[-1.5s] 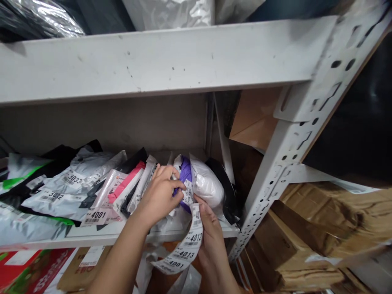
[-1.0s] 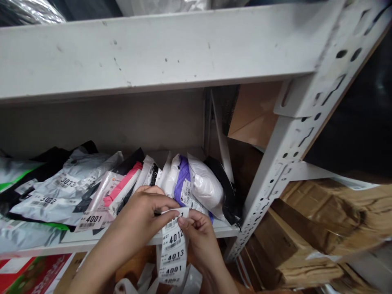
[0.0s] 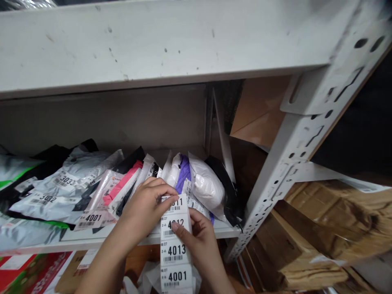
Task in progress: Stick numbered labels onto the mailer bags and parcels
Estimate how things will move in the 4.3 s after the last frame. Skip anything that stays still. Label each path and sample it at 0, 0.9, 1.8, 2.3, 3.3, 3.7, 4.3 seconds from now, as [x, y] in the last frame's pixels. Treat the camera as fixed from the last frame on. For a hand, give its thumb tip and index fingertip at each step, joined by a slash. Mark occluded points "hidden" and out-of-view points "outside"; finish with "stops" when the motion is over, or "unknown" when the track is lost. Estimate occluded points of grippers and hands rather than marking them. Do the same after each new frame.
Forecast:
strip of numbered labels: [176, 252] [176, 231] [185, 228] [192, 226] [207, 220] [209, 224] [228, 220]
label 4012: [175, 226] [172, 221] [182, 219] [192, 208] [213, 186] [208, 188] hidden
label 4013: [175, 252] [179, 240] [187, 238] [195, 226] [210, 203] [210, 205] [239, 200]
label 4001: [176, 278] hidden hidden hidden [209, 224] [210, 228] [229, 219]
label 4002: hidden hidden hidden hidden [207, 242] [212, 253] hidden
left hand: [177, 195]/[178, 199] [183, 155]/[180, 159] [190, 160]/[189, 149] [206, 164]/[203, 154] [210, 174]/[208, 181] [205, 179]/[207, 177] [229, 173]/[215, 174]
right hand: [174, 221]/[173, 217] [175, 222]/[175, 221] [185, 217]/[184, 216] unknown

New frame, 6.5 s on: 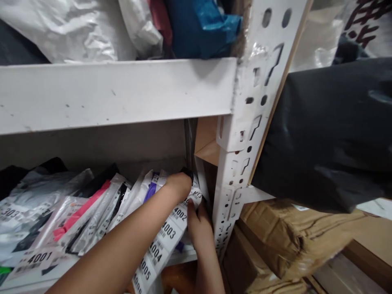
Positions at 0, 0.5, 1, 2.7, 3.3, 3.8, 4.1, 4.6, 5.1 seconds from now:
strip of numbered labels: [162, 241] [163, 249] [163, 259] hidden [164, 287] [161, 273] [162, 270] outside hidden
label 4013: [196, 194] [191, 206] [184, 222] hidden [176, 246] [168, 244] [171, 241] [182, 268] [268, 275]
label 4001: hidden hidden [171, 235] hidden [165, 279] [159, 272] [163, 265] outside hidden
label 4002: [178, 215] [170, 232] [158, 258] hidden outside [155, 293] [156, 288] hidden hidden
left hand: [185, 190]/[186, 190] [179, 192]/[175, 190] unknown

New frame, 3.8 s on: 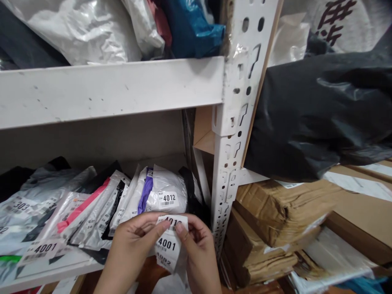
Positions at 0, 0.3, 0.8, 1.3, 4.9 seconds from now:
strip of numbered labels: [168, 246] [169, 244] [177, 259] hidden hidden
label 4013: [173, 223] [175, 221] [186, 239] [259, 243] hidden
label 4001: [167, 245] [169, 240] [175, 268] hidden hidden
left hand: [169, 221]/[169, 218] [170, 218]/[169, 207] [179, 237]/[175, 249] [193, 218]/[190, 229] unknown
right hand: [177, 225]/[176, 221] [179, 223]/[181, 216] [194, 239]/[192, 241] [250, 236]/[255, 242] unknown

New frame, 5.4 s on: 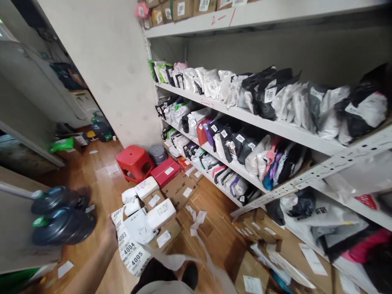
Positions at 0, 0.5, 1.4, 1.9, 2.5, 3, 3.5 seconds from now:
strip of numbered labels: [129, 245] [85, 234] [140, 206] [158, 208] stops
label 4001: hidden [88, 230] [142, 203] [163, 204] [163, 202] [159, 204] [174, 196]
label 4002: [118, 216] [78, 241] [137, 208] [159, 207] stops
left hand: [114, 216]/[118, 220] [88, 212]/[82, 228] [143, 198]/[139, 206] [163, 203]/[161, 206] [161, 201]/[162, 205] [160, 205]/[159, 207] [160, 206]/[160, 208]

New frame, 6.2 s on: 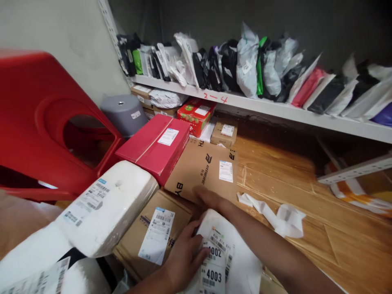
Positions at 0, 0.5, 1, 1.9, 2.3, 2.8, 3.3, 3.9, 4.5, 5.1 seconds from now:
strip of numbered labels: [213, 270] [210, 261] outside outside [141, 236] [149, 236] [147, 243] outside outside outside
label 4002: [214, 252] [210, 249] [166, 248] [150, 242] [157, 174] hidden hidden [153, 174] stops
left hand: [208, 249]/[209, 246] [202, 249]/[200, 247] [158, 272]/[168, 253] [139, 266]/[134, 270] [142, 196]/[143, 194] [150, 196]/[150, 195] [148, 197]/[149, 198] [118, 258]/[120, 279] outside outside

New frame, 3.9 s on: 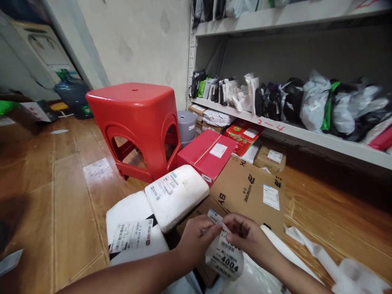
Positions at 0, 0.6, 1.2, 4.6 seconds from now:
strip of numbered labels: [225, 255] outside outside outside
left hand: [221, 224]/[216, 240] [285, 287]/[276, 281] [285, 281]/[273, 288] outside
right hand: [221, 235]/[223, 233] [286, 272]/[274, 261] [286, 270]/[280, 265] outside

